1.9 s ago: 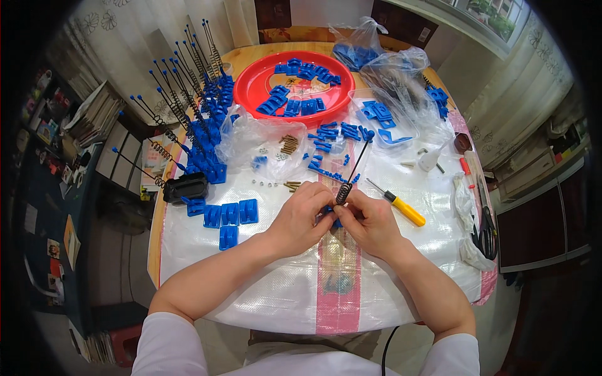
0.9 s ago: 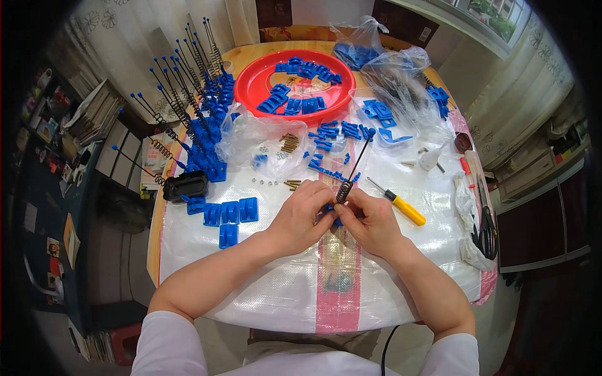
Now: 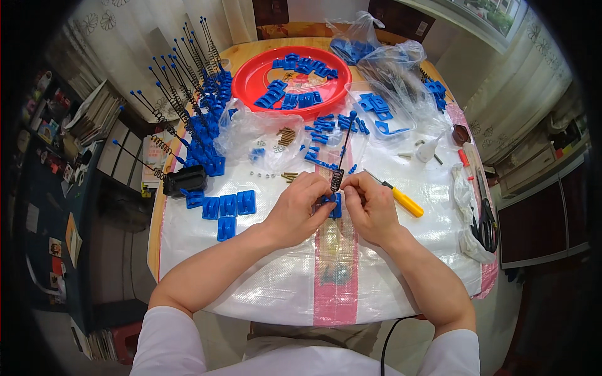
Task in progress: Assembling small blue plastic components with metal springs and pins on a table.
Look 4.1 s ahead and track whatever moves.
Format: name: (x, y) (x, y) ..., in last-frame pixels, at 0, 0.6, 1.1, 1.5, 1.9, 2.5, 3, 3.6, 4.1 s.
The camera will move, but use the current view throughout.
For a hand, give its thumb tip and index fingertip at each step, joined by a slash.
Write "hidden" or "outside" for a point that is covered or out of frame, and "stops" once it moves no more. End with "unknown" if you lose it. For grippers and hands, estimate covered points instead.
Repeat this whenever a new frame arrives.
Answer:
black spring rod with blue base and tip: (337, 180) (322, 155) (305, 136) (157, 177) (154, 209) (177, 146) (211, 146) (210, 152) (205, 154)
left hand: (331, 206)/(328, 197) (327, 198)/(327, 190) (312, 187)/(314, 179) (204, 203)/(203, 194) (176, 227)/(174, 220) (211, 184)/(206, 183) (232, 171)/(224, 174) (229, 177)/(221, 178) (215, 186)/(208, 174)

